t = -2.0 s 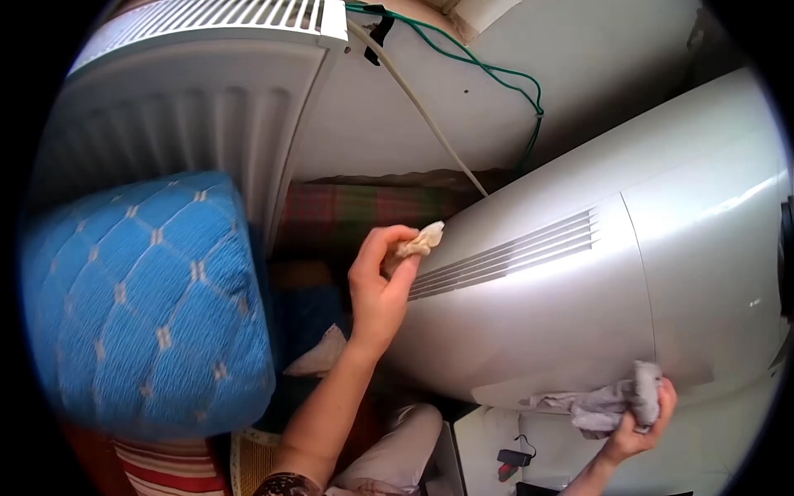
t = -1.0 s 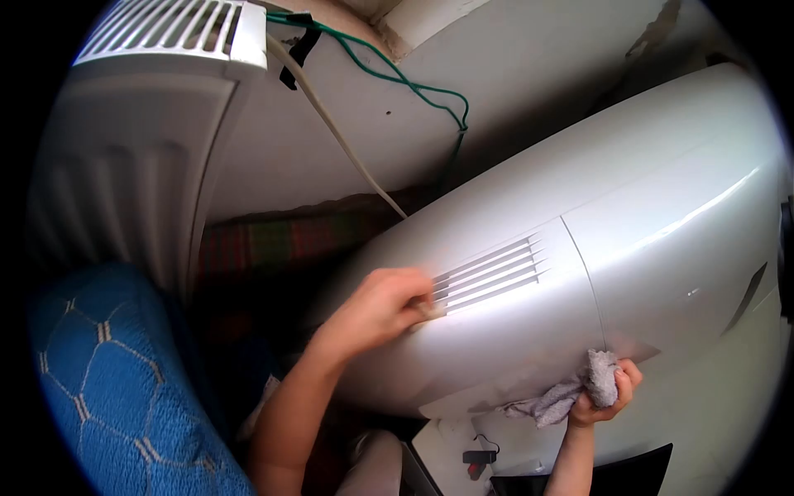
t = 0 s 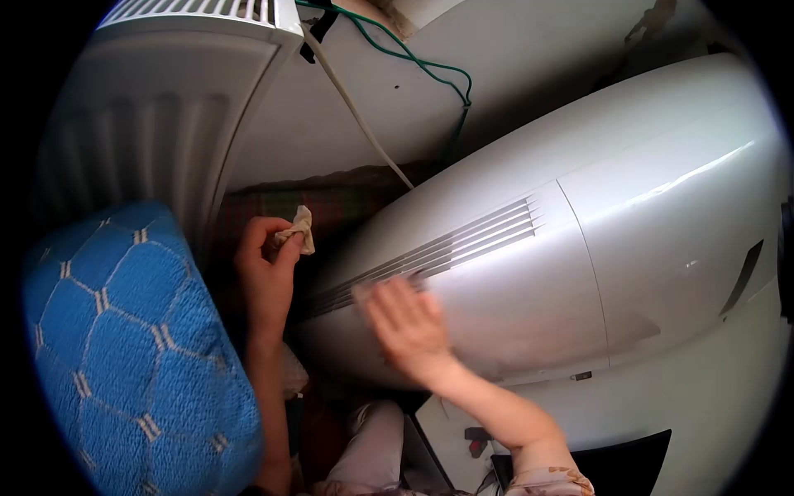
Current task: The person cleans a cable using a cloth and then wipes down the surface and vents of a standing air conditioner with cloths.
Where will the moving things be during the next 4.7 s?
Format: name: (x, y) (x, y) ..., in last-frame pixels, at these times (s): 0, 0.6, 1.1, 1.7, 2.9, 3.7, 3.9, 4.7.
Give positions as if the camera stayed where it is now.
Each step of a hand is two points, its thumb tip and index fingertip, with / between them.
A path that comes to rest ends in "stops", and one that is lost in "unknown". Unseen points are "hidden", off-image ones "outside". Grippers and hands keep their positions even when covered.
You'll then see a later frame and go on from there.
small crumpled beige wipe: (300, 231) (314, 246) (323, 250) (331, 269) (398, 302) (399, 299) (397, 299) hidden
gray cleaning cloth: (387, 290) (671, 300) (378, 309) (390, 344) (433, 373) (433, 373) (430, 373) (364, 310)
left hand: (296, 234)/(289, 230) (312, 247)/(305, 240) (322, 253)/(315, 247) (333, 263)/(332, 249) (424, 308)/(406, 298) (423, 307)/(406, 296) (416, 307)/(404, 296) (361, 270)/(360, 261)
right hand: (387, 326)/(377, 302) (724, 257)/(744, 237) (375, 343)/(368, 317) (400, 346)/(401, 337) (451, 382)/(444, 367) (447, 380)/(441, 365) (447, 382)/(440, 365) (367, 339)/(364, 327)

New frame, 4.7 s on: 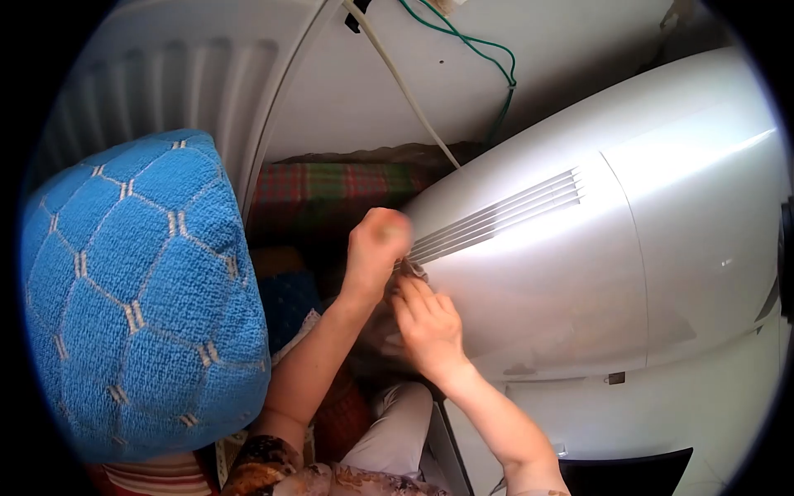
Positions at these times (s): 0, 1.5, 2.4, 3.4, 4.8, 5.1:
small crumpled beige wipe: hidden (329, 205) (375, 221) (421, 355) (376, 392) (375, 396)
gray cleaning cloth: (404, 279) (607, 330) (496, 341) (433, 374) (489, 384) (487, 384)
left hand: (404, 238)/(403, 229) (325, 194)/(323, 185) (374, 211)/(373, 203) (421, 353)/(417, 344) (377, 390)/(376, 387) (377, 393)/(377, 390)
right hand: (405, 309)/(402, 296) (629, 344)/(641, 314) (497, 355)/(499, 349) (450, 375)/(445, 369) (501, 384)/(502, 380) (496, 380)/(496, 377)

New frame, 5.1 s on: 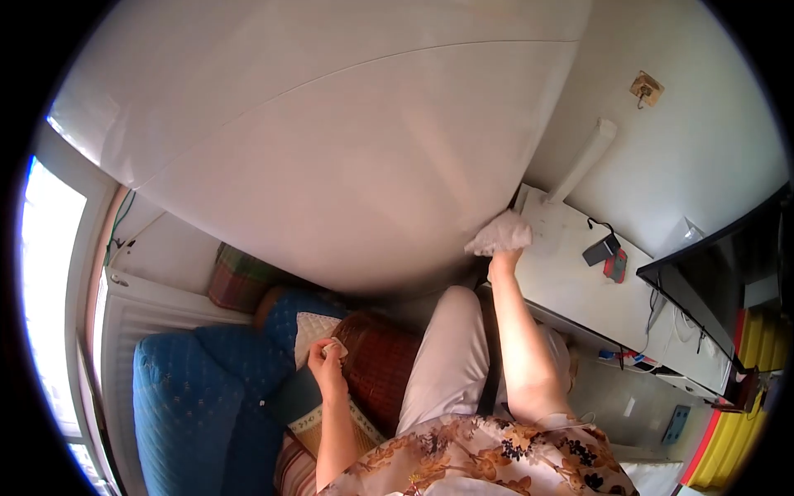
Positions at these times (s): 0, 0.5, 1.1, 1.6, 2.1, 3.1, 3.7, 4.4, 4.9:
gray cleaning cloth: (501, 234) (395, 284) (469, 257) (438, 234) (369, 282) (349, 291) (492, 246) (439, 265) (551, 100)
left hand: (337, 345)/(333, 343) (334, 347)/(330, 344) (327, 357)/(322, 355) (352, 340)/(345, 336) (346, 342)/(340, 338) (354, 346)/(349, 343) (353, 346)/(349, 342) (356, 346)/(351, 343) (336, 346)/(330, 343)
right hand: (505, 224)/(509, 217) (390, 269)/(383, 271) (466, 241)/(463, 242) (452, 222)/(467, 213) (383, 266)/(382, 270) (359, 274)/(358, 271) (507, 232)/(501, 230) (455, 243)/(446, 243) (563, 96)/(588, 65)

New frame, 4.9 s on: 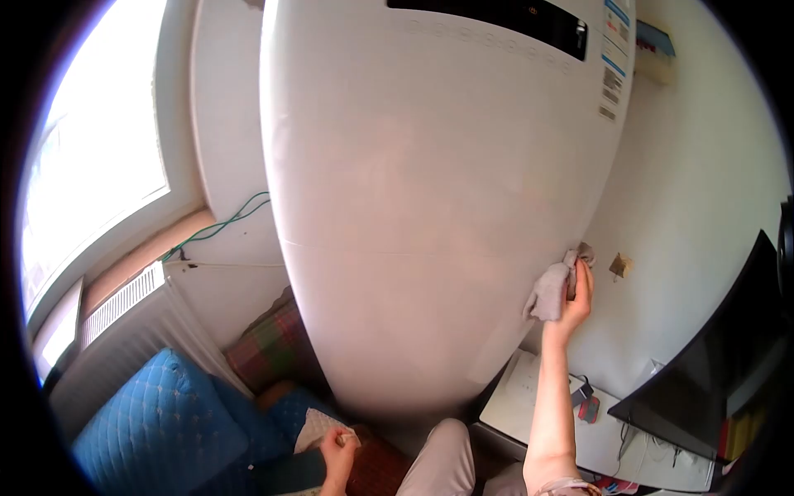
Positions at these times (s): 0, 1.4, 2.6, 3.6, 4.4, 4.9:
small crumpled beige wipe: (347, 438) (329, 407) (325, 407) (321, 409) (317, 409) (315, 409)
gray cleaning cloth: (556, 285) (416, 304) (374, 233) (342, 229) (295, 232) (308, 202)
left hand: (351, 439)/(347, 436) (332, 408)/(328, 405) (329, 409)/(325, 405) (327, 409)/(321, 407) (322, 409)/(317, 407) (319, 408)/(314, 406)
right hand: (562, 283)/(578, 265) (453, 281)/(432, 259) (412, 195)/(376, 163) (361, 193)/(339, 177) (304, 194)/(285, 180) (313, 154)/(301, 148)

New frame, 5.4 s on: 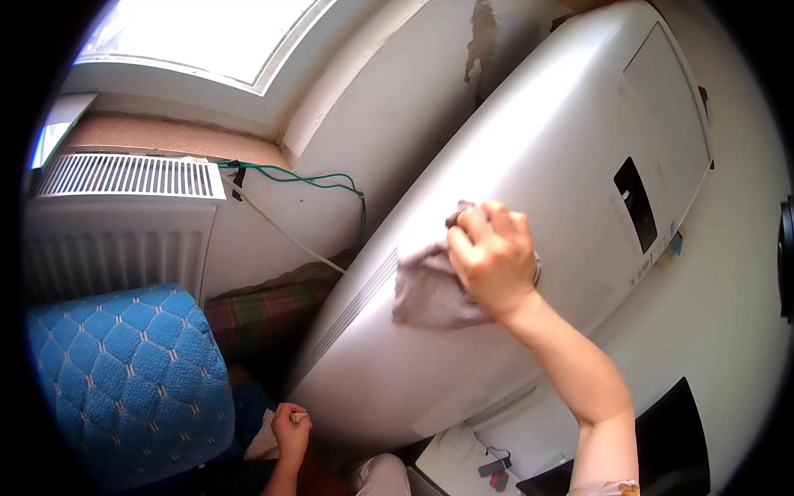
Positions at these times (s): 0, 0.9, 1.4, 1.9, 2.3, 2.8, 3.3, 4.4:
gray cleaning cloth: (437, 280) (551, 257) (487, 265) (540, 253) (499, 262) (537, 285) (558, 327) (537, 329)
left hand: (305, 418)/(300, 414) (303, 418)/(298, 415) (303, 419)/(297, 415) (300, 419)/(296, 415) (299, 419)/(294, 415) (299, 419)/(295, 414) (287, 423)/(284, 418) (293, 447)/(290, 446)
right hand: (460, 241)/(463, 233) (566, 232)/(571, 222) (503, 233)/(509, 228) (577, 229)/(583, 229) (537, 232)/(541, 226) (551, 251)/(557, 231) (573, 306)/(571, 303) (550, 313)/(551, 309)

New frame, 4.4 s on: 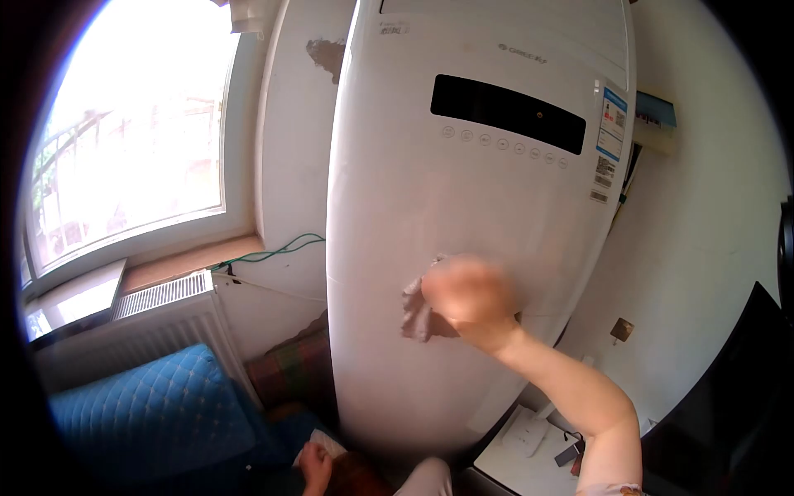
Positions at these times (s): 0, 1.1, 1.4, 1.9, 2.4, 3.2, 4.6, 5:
gray cleaning cloth: (426, 308) (365, 255) (355, 257) (384, 273) (325, 259) (365, 159) (600, 119) (584, 238)
right hand: (441, 286)/(439, 281) (375, 232)/(368, 224) (364, 233)/(358, 224) (392, 255)/(384, 243) (339, 241)/(338, 228) (371, 113)/(370, 116) (606, 101)/(616, 92) (581, 236)/(602, 213)

